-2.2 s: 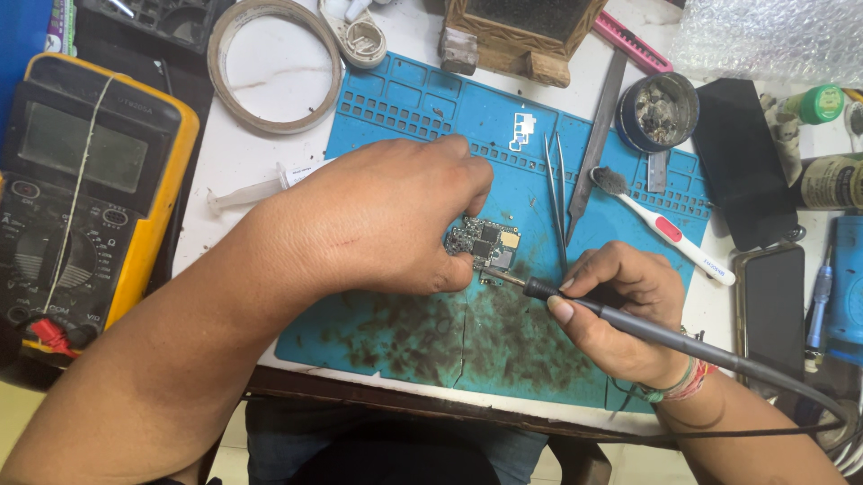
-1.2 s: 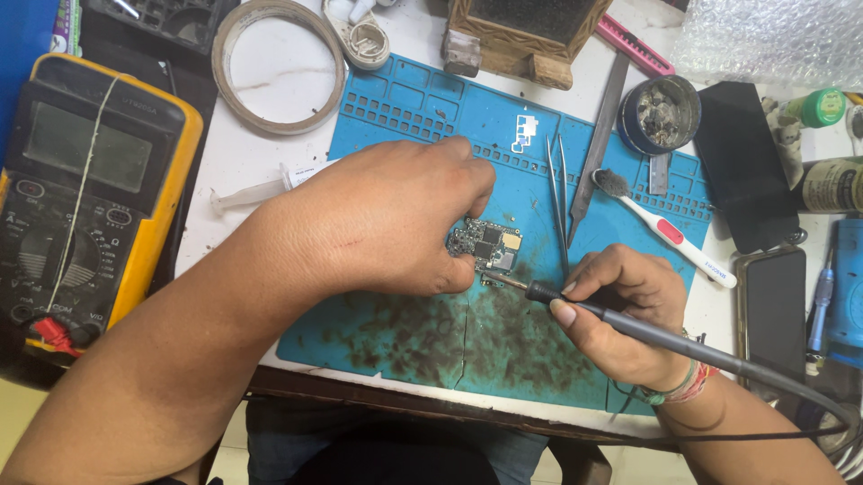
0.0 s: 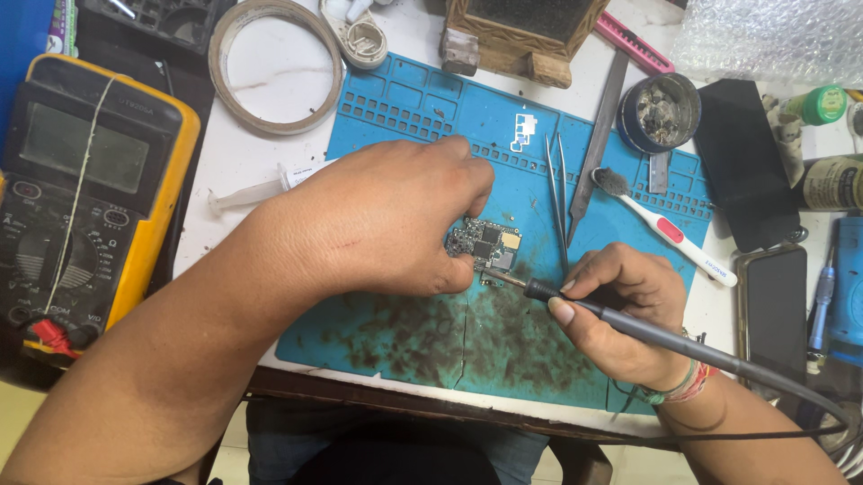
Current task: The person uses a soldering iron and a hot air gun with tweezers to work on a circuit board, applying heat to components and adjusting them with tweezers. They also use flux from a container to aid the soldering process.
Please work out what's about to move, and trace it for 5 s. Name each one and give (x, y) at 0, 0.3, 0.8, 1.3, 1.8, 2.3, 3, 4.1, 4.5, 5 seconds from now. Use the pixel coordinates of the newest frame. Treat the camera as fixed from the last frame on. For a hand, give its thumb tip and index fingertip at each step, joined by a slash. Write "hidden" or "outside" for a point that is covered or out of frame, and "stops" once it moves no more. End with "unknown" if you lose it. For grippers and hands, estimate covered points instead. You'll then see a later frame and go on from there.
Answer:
grey soldering iron: (601, 313) (601, 314) (603, 312) (600, 313) (601, 315) (603, 317) (632, 318) (604, 315) (613, 304) (605, 305)
right hand: (561, 303)/(579, 298) (560, 305)/(578, 300) (563, 302)/(581, 298) (562, 304)/(580, 299) (561, 303)/(579, 299) (562, 306)/(582, 301) (595, 304)/(610, 302) (567, 302)/(584, 300) (576, 294)/(593, 290) (568, 295)/(585, 291)

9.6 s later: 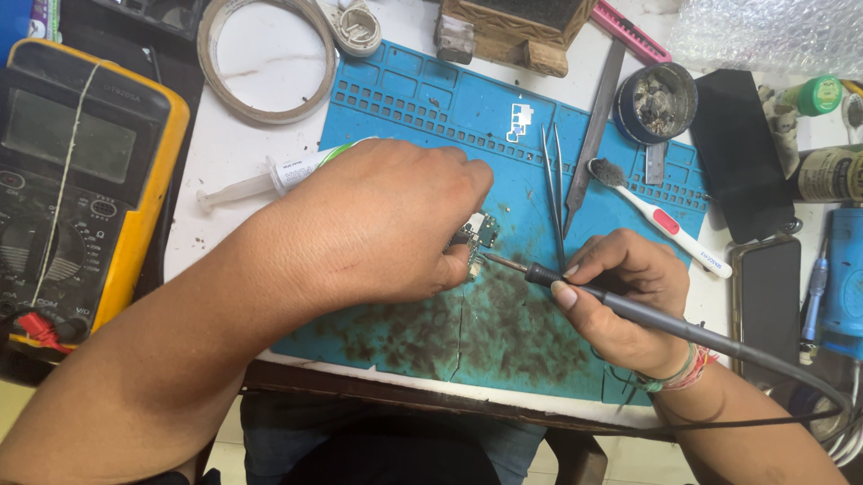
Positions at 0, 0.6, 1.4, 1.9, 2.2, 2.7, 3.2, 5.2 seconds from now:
grey soldering iron: (600, 298) (614, 296) (590, 344) (612, 370) (597, 403) (567, 412) outside hidden
small circuit board: (467, 241) (465, 241) (458, 252) (445, 238) stops
left hand: (456, 267)/(451, 209) (464, 264)/(456, 203) (437, 299)/(468, 226) (560, 374)/(583, 354) (587, 462)/(658, 472) (557, 430)/(562, 411) (15, 94)/(57, 42) unknown
right hand: (564, 288)/(580, 283) (579, 282)/(595, 279) (560, 318)/(564, 304) (566, 326)/(606, 313) (549, 337)/(579, 328) (547, 341)/(587, 345) (544, 322)/(585, 319) (556, 268)/(580, 283)

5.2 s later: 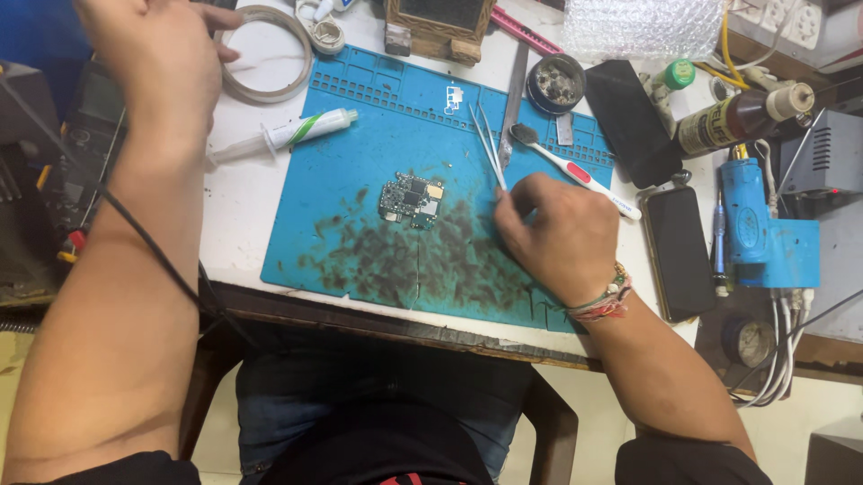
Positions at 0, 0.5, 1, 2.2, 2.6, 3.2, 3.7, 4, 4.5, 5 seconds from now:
metal tweezers: (489, 151) (556, 189) (527, 193) (588, 157) (596, 165) (520, 196) (520, 196) (550, 204) (583, 212) (626, 223)
black and yellow hot air gun: hidden hidden hidden hidden hidden (70, 349) (285, 192) (331, 191) (499, 224) (431, 232)
right hand: (498, 196)/(520, 208) (551, 175)/(565, 179) (495, 193)/(499, 174) (598, 157)/(579, 148) (624, 162)/(602, 164) (489, 197)/(491, 183) (488, 198)/(491, 180) (514, 190)/(521, 184) (494, 249)/(482, 239) (538, 263)/(568, 232)

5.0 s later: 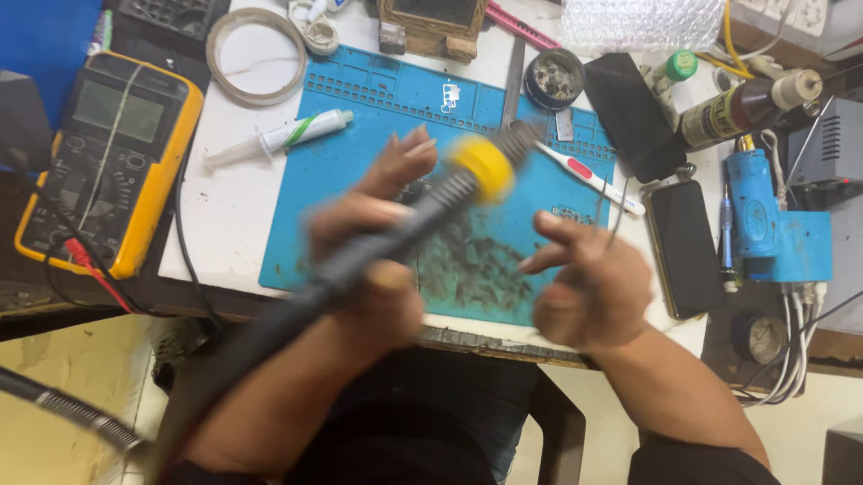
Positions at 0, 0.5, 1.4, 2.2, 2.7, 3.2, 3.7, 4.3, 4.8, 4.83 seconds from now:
metal tweezers: (618, 216) (456, 213) (481, 174) (556, 174) (536, 192) (531, 190) (532, 191) (525, 204) stops
black and yellow hot air gun: (411, 229) (235, 83) (286, 133) (299, 142) (306, 127) stops
left hand: (389, 280)/(385, 194) (116, 23)/(186, 17) (224, 14)/(272, 70) (279, 38)/(297, 78) (253, 36)/(282, 87) (259, 45)/(286, 91) (256, 45)/(287, 87) (232, 48)/(293, 77) (244, 50)/(293, 73) (244, 49)/(294, 73)
right hand: (528, 257)/(557, 225) (412, 248)/(431, 196) (439, 212)/(455, 167) (545, 163)/(525, 166) (502, 193)/(497, 189) (497, 191)/(491, 185) (498, 192)/(495, 186) (487, 202)/(488, 186) stops

